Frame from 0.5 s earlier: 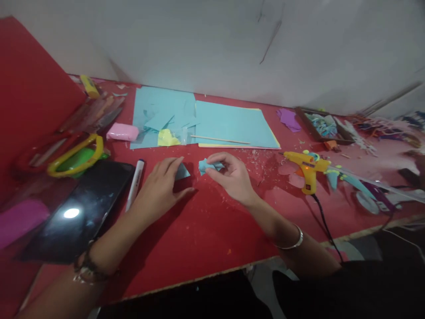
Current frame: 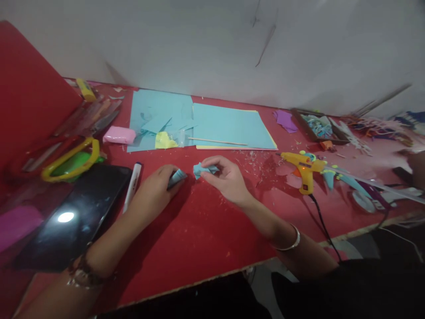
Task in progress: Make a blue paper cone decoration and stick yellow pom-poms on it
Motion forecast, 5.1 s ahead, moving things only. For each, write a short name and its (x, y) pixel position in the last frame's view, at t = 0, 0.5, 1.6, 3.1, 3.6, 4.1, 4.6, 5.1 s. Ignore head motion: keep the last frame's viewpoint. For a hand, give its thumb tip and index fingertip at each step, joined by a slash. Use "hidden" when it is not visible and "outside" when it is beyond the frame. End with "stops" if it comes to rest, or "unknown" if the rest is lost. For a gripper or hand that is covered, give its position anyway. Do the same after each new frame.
nested blue paper cones: (203, 170) (200, 176) (198, 185) (199, 186) (189, 204) (187, 182) (183, 179) (187, 165)
single blue paper cone: (176, 178) (178, 181) (180, 188) (188, 194) (181, 210) (186, 191) (189, 192) (190, 181)
left hand: (185, 179)/(180, 179) (182, 186)/(181, 161) (179, 187)/(184, 161) (199, 201)/(187, 155) unknown
right hand: (202, 174)/(204, 168) (199, 181)/(202, 174) (192, 190)/(189, 188) (181, 209)/(185, 177) (179, 218)/(172, 189) (180, 208)/(183, 173) (185, 198)/(186, 188) (184, 194)/(185, 188)

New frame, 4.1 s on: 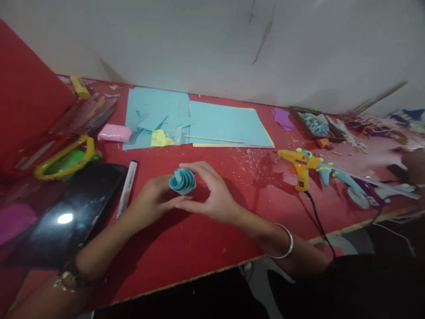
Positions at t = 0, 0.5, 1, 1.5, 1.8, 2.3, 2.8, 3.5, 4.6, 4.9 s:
nested blue paper cones: (183, 180) (178, 177) (183, 163) (188, 157) (194, 150) (193, 145) (201, 167) (173, 180) (165, 182) (165, 183)
single blue paper cone: (181, 188) (184, 189) (186, 179) (188, 174) (190, 170) (189, 166) (202, 176) (187, 176) (180, 181) (181, 181)
left hand: (189, 196)/(189, 194) (194, 202)/(195, 200) (192, 195)/(194, 199) (191, 193)/(194, 190) (192, 192)/(193, 201) (190, 188)/(190, 203) (186, 184)/(180, 167) (180, 185)/(180, 166) (179, 188)/(174, 169) (177, 191)/(171, 166)
right hand: (175, 205)/(178, 170) (180, 195)/(181, 186) (179, 191)/(181, 185) (182, 186)/(181, 181) (184, 182)/(179, 178) (184, 183)/(177, 183) (196, 173)/(193, 170) (198, 173)/(193, 168) (189, 185)/(185, 184) (190, 184)/(186, 183)

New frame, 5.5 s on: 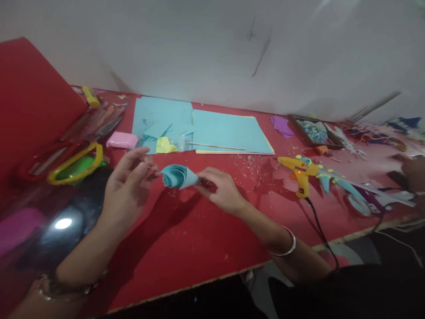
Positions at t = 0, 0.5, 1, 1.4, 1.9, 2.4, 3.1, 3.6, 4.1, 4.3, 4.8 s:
nested blue paper cones: (173, 176) (189, 162) (195, 173) (220, 153) (223, 154) (224, 154) (231, 156) (223, 160) (229, 161) (231, 161) (187, 174)
single blue paper cone: (189, 178) (195, 174) (192, 192) (209, 169) (212, 168) (212, 168) (218, 169) (211, 172) (213, 172) (214, 172) (190, 189)
left hand: (152, 166)/(149, 151) (163, 168)/(169, 168) (192, 198)/(198, 192) (190, 184)/(196, 188) (193, 188)/(194, 193) (192, 187)/(190, 196) (188, 187)/(183, 194) (188, 184)/(185, 193) (185, 184)/(185, 186) (183, 181)/(181, 190) (178, 181)/(178, 182)
right hand: (194, 186)/(192, 185) (194, 187)/(195, 188) (178, 216)/(182, 211) (194, 185)/(192, 196) (196, 182)/(193, 192) (195, 183)/(194, 193) (197, 185)/(194, 195) (193, 188)/(189, 199) (196, 184)/(187, 193) (196, 184)/(188, 193) (183, 200)/(183, 208)

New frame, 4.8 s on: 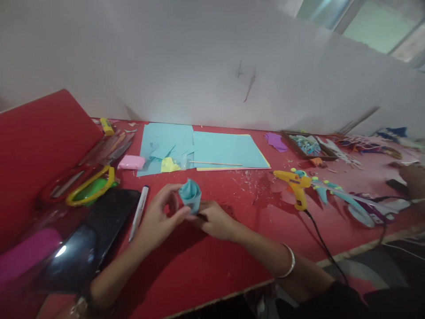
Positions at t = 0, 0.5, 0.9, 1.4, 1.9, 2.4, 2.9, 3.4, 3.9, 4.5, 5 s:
nested blue paper cones: (190, 191) (176, 201) (168, 200) (167, 204) (182, 243) (188, 233) (184, 224) (183, 211) (164, 207) (158, 200) (158, 190)
single blue paper cone: (193, 205) (186, 208) (184, 207) (182, 210) (173, 248) (195, 238) (193, 221) (192, 207) (182, 214) (173, 209) (177, 200)
left hand: (182, 198)/(182, 199) (191, 209)/(191, 204) (190, 211)/(191, 207) (188, 211)/(188, 206) (204, 251)/(207, 234) (204, 241)/(203, 226) (198, 240)/(198, 207) (190, 222)/(189, 202) (191, 228)/(184, 192) (192, 208)/(182, 216) (191, 205)/(189, 212)
right hand: (187, 216)/(187, 224) (186, 224)/(186, 221) (187, 223)/(193, 229) (184, 225)/(191, 236) (190, 230)/(192, 235) (187, 229)/(190, 234) (188, 229)/(192, 239) (186, 229)/(192, 234) (187, 228)/(191, 240) (182, 225)/(185, 227) (187, 218)/(193, 232)

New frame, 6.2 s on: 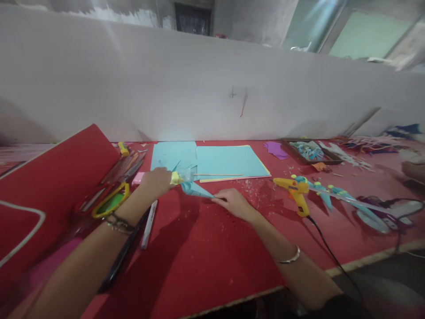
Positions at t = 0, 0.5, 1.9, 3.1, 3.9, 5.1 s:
nested blue paper cones: (188, 187) (181, 202) (186, 193) stops
single blue paper cone: (201, 191) (198, 202) (196, 196) stops
plastic bag of yellow clay: (179, 177) (185, 175) (196, 218) (186, 219) (163, 181) (159, 177)
small yellow clay piece: hidden hidden hidden (205, 211) (201, 206) (184, 202)
left hand: (176, 186)/(172, 182) (187, 180)/(183, 174) (191, 216)/(200, 206) (192, 232)/(191, 206) (163, 171)/(161, 169) (183, 202)/(188, 201)
right hand: (212, 199)/(212, 204) (210, 204)/(209, 203) (192, 234)/(190, 234) (207, 202)/(210, 212) (199, 213)/(203, 206) (198, 224)/(193, 216)

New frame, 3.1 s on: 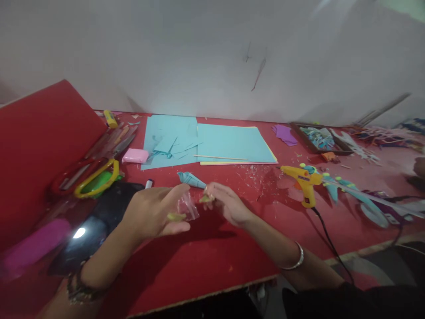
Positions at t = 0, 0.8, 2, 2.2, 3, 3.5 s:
plastic bag of yellow clay: (184, 211) (156, 161) (151, 157) stops
small yellow clay piece: (206, 199) (200, 193) (181, 188) (191, 194) hidden hidden
left hand: (191, 224)/(189, 192) (156, 149)/(153, 146) (180, 189)/(186, 187) (191, 196)/(198, 196) (191, 190)/(186, 204) (181, 180)/(170, 203)
right hand: (209, 190)/(211, 200) (199, 200)/(203, 192) (197, 212)/(192, 204) (197, 216)/(188, 203) (198, 208)/(181, 205) (198, 211)/(187, 205)

